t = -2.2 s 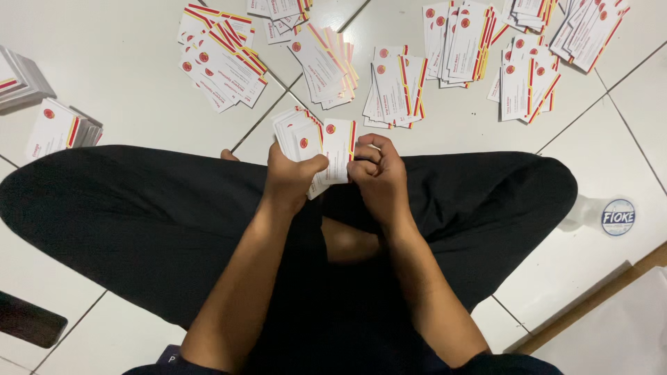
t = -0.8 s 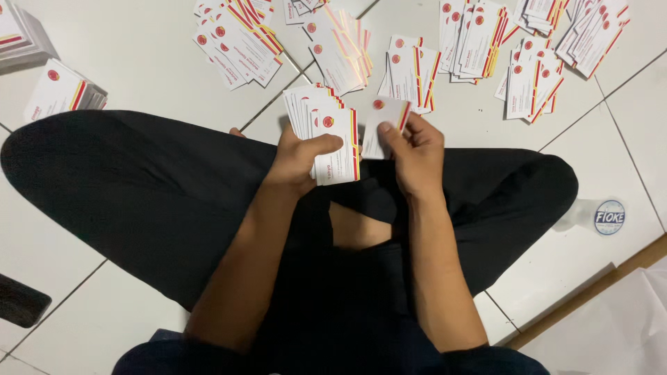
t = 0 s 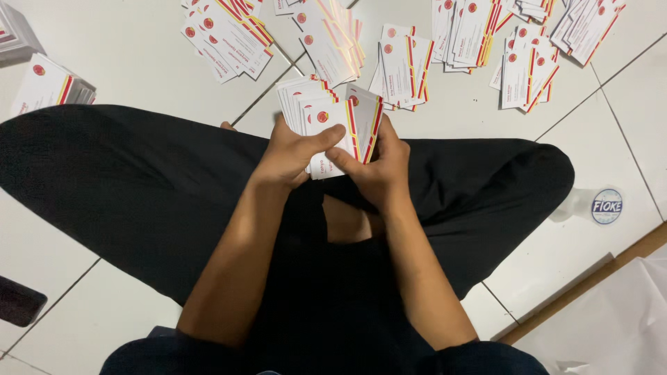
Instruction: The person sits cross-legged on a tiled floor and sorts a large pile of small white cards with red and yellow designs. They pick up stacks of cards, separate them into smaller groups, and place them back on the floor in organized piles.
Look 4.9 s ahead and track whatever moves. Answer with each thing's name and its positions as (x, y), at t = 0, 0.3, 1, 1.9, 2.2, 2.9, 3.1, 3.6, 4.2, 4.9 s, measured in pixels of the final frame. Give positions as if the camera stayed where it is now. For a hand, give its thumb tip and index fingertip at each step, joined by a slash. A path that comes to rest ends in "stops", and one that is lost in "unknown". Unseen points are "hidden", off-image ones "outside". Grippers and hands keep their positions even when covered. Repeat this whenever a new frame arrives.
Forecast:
small bunch of white cards: (362, 122) (397, 110) (400, 83) (403, 60) (403, 60) (403, 60) (403, 60) (403, 60) hidden hidden
small bunch of white cards: hidden hidden hidden hidden hidden (379, 121) (371, 125) (376, 124) (418, 69) (399, 65)
left hand: (350, 128)/(338, 104) (344, 140)/(333, 113) (332, 133)/(329, 111) (345, 96)/(329, 91) (345, 111)/(335, 96) (329, 129)/(334, 114) (341, 128)/(328, 106) (344, 132)/(331, 104) (345, 129)/(325, 103) (326, 122)/(315, 103)
right hand: (330, 148)/(358, 122) (391, 115)/(396, 107) (389, 95)/(398, 75) (337, 108)/(347, 67) (328, 142)/(341, 112) (379, 107)/(386, 91) (379, 114)/(372, 118) (381, 117)/(383, 103) (435, 49)/(423, 49) (434, 65)/(449, 60)

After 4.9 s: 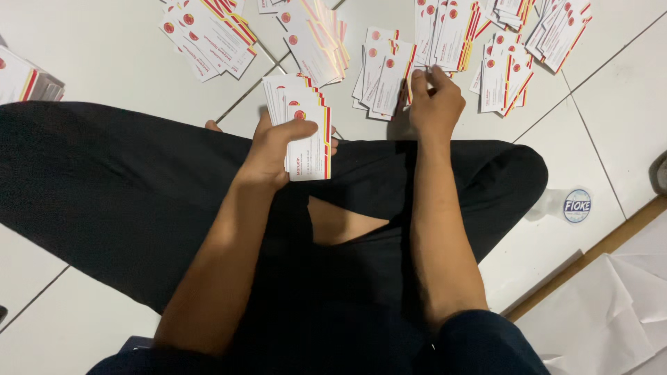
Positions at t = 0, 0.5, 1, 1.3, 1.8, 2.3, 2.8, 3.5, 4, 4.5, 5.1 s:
large fanned stack of white cards: (302, 126) (294, 126) (303, 123) (298, 122) (254, 105) (209, 92) (220, 96) outside outside outside outside
small bunch of white cards: hidden (333, 134) (374, 117) (360, 115) (338, 77) outside outside outside outside outside outside
left hand: (314, 127)/(302, 107) (312, 134)/(300, 109) (324, 126)/(305, 102) (332, 123)/(313, 104) (284, 100)/(258, 75) (213, 82)/(215, 65) (221, 81)/(219, 58) outside outside (122, 16)/outside outside
right hand: (418, 71)/(433, 67) (321, 143)/(334, 122) (374, 109)/(367, 127) (334, 135)/(349, 138) (341, 78)/(332, 91) outside outside outside outside outside (175, 29)/outside

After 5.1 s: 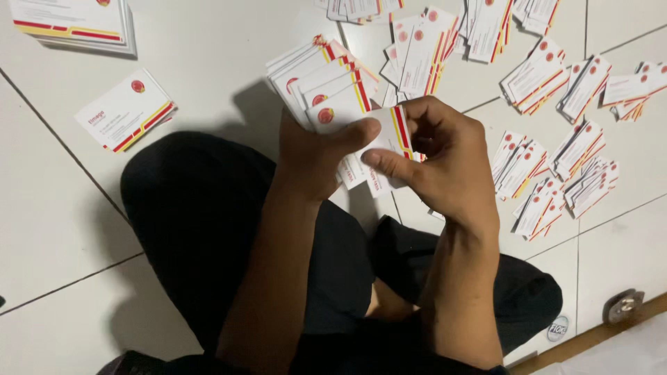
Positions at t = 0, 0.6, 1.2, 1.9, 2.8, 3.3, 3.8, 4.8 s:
large fanned stack of white cards: (325, 104) (369, 167) (382, 186) (376, 166) (367, 138) (384, 137) (392, 180) (385, 180)
small bunch of white cards: (388, 148) (442, 178) (445, 195) (449, 187) hidden hidden hidden hidden
left hand: (375, 124)/(356, 86) (410, 175)/(390, 144) (433, 193)/(409, 158) (391, 171)/(385, 135) (394, 133)/(371, 115) (419, 128)/(402, 107) (439, 193)/(421, 147) (426, 190)/(408, 152)
right hand: (366, 156)/(392, 131) (397, 187)/(434, 158) (403, 206)/(441, 181) (427, 193)/(449, 164) (434, 3)/outside (393, 168)/(405, 133) (414, 195)/(442, 171) (405, 212)/(456, 188)

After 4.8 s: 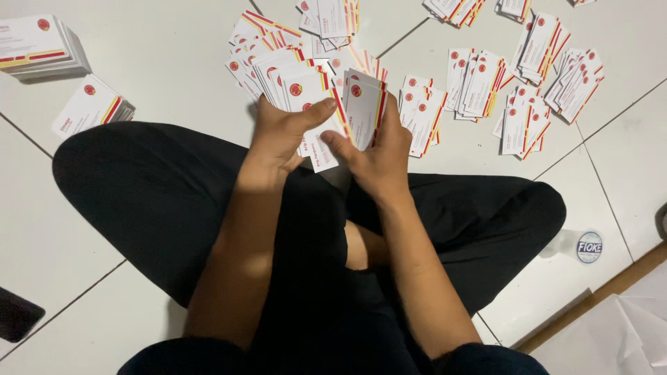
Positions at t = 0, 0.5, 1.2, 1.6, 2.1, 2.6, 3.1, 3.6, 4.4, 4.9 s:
large fanned stack of white cards: (302, 104) (317, 108) (344, 129) (357, 117) (367, 119) (349, 125) (351, 128) (355, 130) (335, 122) (343, 130)
small bunch of white cards: (365, 108) (423, 117) (535, 84) (535, 58) (535, 58) (535, 58) (535, 58) (535, 58) (535, 58) hidden
small bunch of white cards: hidden hidden hidden hidden (440, 119) (436, 120) (432, 125) (401, 145) (493, 142) (504, 146)
left hand: (339, 101)/(318, 74) (339, 108)/(323, 81) (364, 130)/(349, 105) (385, 120)/(357, 84) (404, 126)/(375, 93) (369, 134)/(366, 100) (384, 137)/(368, 105) (397, 131)/(374, 103) (347, 124)/(352, 110) (369, 138)/(364, 122)
right hand: (328, 129)/(369, 92) (423, 116)/(426, 104) (539, 100)/(542, 83) (459, 102)/(499, 69) (442, 113)/(438, 110) (439, 117)/(438, 100) (435, 128)/(441, 114) (378, 152)/(397, 125) (494, 146)/(505, 129) (509, 150)/(520, 134)

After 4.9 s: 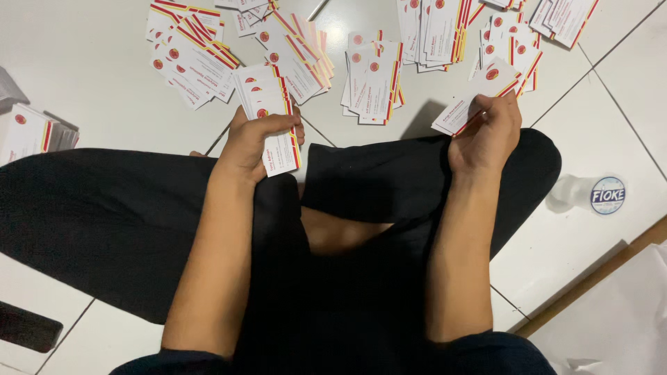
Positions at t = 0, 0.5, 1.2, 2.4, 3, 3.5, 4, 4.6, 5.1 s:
large fanned stack of white cards: (270, 117) (287, 111) (303, 114) (264, 102) (265, 102) (264, 102) (267, 103) (271, 100) (271, 97)
small bunch of white cards: (476, 97) (469, 91) (372, 112) (394, 84) (410, 94) (411, 95) (412, 101) (439, 78) (434, 49)
left hand: (300, 121)/(295, 103) (313, 120)/(313, 95) (336, 119)/(328, 108) (282, 97)/(263, 71) (283, 101)/(264, 73) (284, 102)/(269, 74) (286, 101)/(271, 74) (287, 100)/(273, 72) (283, 96)/(265, 65)
right hand: (482, 100)/(494, 78) (469, 99)/(480, 68) (376, 124)/(374, 98) (379, 95)/(405, 89) (400, 94)/(406, 83) (401, 98)/(408, 83) (403, 96)/(405, 86) (456, 93)/(455, 79) (441, 55)/(444, 37)

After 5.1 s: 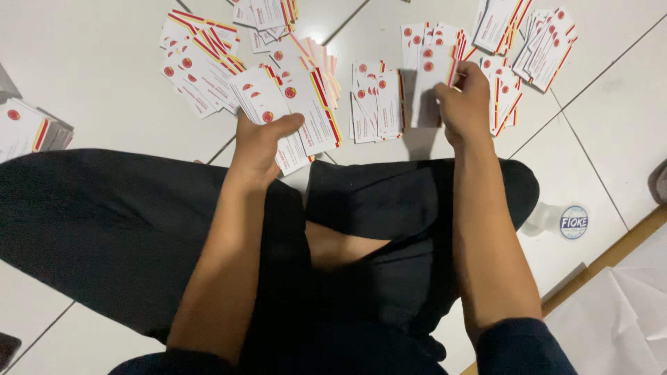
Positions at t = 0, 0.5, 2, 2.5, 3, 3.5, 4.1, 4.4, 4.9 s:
large fanned stack of white cards: (287, 115) (295, 114) (304, 134) (312, 143) (314, 142) (309, 143) (306, 140) (306, 139) (311, 139)
small bunch of white cards: hidden hidden hidden (352, 146) (358, 154) (351, 162) (356, 160) (360, 153) (365, 148)
left hand: (300, 115)/(282, 84) (307, 115)/(289, 83) (328, 132)/(308, 106) (339, 149)/(325, 124) (332, 143)/(323, 122) (343, 145)/(331, 120) (339, 153)/(328, 122) (343, 143)/(330, 117) (337, 137)/(327, 120)

